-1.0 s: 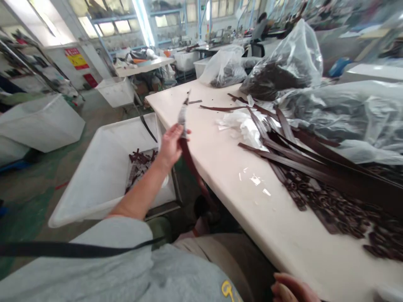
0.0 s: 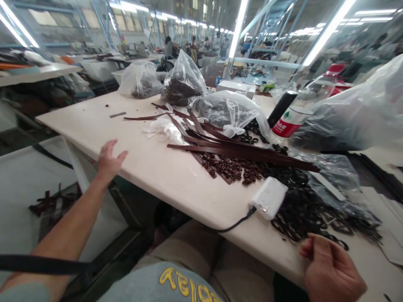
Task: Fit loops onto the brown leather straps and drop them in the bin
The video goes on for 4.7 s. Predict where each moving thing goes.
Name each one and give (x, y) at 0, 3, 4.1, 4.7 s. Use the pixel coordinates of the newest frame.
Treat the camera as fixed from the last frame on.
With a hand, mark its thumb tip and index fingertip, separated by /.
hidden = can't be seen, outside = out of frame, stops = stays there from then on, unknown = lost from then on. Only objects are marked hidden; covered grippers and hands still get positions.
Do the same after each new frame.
brown leather strap: hidden hidden (195, 172) (175, 199)
left hand: (126, 151)/(117, 141) (184, 198)/(194, 175) (174, 169)/(184, 160) (171, 187)/(180, 189)
right hand: (320, 235)/(312, 236) (274, 204)/(276, 203) (214, 172)/(216, 177) unknown

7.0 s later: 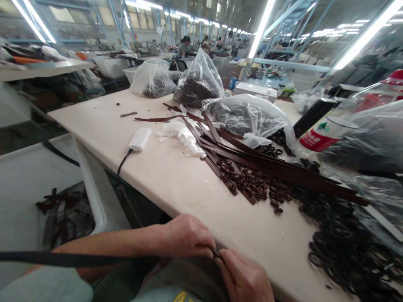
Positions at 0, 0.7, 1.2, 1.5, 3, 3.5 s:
brown leather strap: (216, 253) (247, 242) (247, 242) (261, 246) (240, 250) (238, 254)
small brown leather loop: hidden hidden hidden (231, 180) (234, 235) (237, 243)
left hand: (214, 258)/(212, 252) (217, 164)/(219, 165) (219, 161)/(223, 162) (231, 180)/(226, 178) (234, 238)/(235, 234) (235, 244)/(236, 238)
right hand: (221, 259)/(221, 271) (245, 242)/(240, 249) (245, 242)/(241, 251) (254, 241)/(249, 249) (237, 254)/(236, 267) (234, 260)/(236, 270)

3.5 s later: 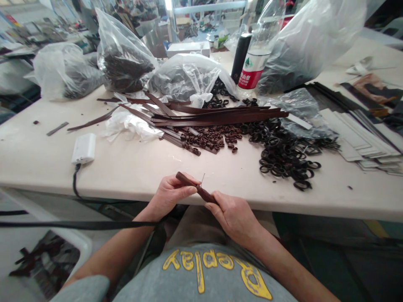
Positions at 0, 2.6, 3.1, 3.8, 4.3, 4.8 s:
brown leather strap: (206, 195) hidden hidden (216, 192) (196, 194) (190, 193)
clear plastic sleeve: hidden hidden hidden (151, 174) (151, 174) (175, 179)
left hand: (198, 190)/(198, 185) (166, 140)/(169, 134) (154, 135)/(155, 137) (150, 164)/(155, 169) (147, 162)/(148, 163) (179, 186)/(183, 186)

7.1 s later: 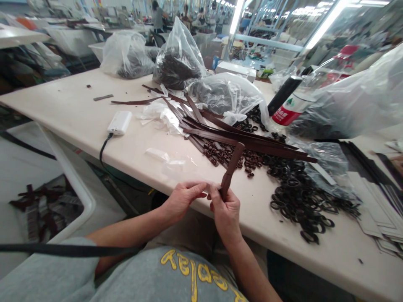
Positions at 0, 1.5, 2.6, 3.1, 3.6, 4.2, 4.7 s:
brown leather strap: (225, 186) (197, 197) (200, 203) (200, 200) (203, 200) (200, 200) (206, 201)
clear plastic sleeve: (205, 192) (162, 141) (179, 162) (187, 167) (194, 172) (187, 169) (199, 182)
left hand: (208, 184)/(212, 187) (181, 157)/(183, 162) (196, 187)/(195, 186) (199, 190)/(200, 189) (202, 187)/(206, 183) (194, 171)/(199, 172) (200, 179)/(204, 179)
right hand: (212, 185)/(210, 192) (201, 209)/(196, 218) (201, 215)/(200, 227) (202, 211)/(200, 223) (204, 209)/(202, 222) (204, 210)/(202, 221) (208, 209)/(205, 220)

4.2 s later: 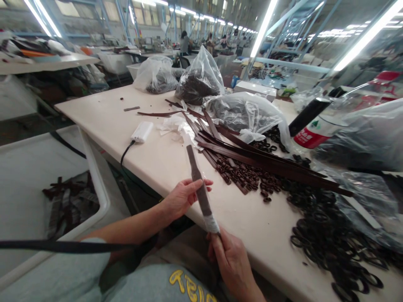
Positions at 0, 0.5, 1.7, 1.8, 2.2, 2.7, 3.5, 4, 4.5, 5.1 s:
brown leather strap: (210, 220) (216, 222) (216, 224) (215, 224) (223, 238) (239, 266) (251, 257) (248, 261) (244, 252) (248, 255)
clear plastic sleeve: (199, 185) (210, 201) (216, 224) (214, 223) (227, 246) (248, 284) hidden hidden hidden hidden
left hand: (206, 189)/(210, 189) (211, 198)/(215, 198) (218, 206)/(222, 212) (216, 202)/(220, 209) (211, 192)/(212, 194) (226, 230)/(226, 230) (242, 243)/(235, 245) (241, 252)/(234, 257) (242, 253)/(241, 247) (238, 246)/(235, 241)
right hand: (212, 232)/(209, 244) (217, 232)/(213, 243) (212, 231)/(210, 242) (212, 233)/(210, 246) (233, 274)/(236, 300) (241, 290)/(234, 287) (240, 254)/(238, 241) (236, 254)/(232, 246) (239, 253)/(234, 249) (239, 247)/(234, 243)

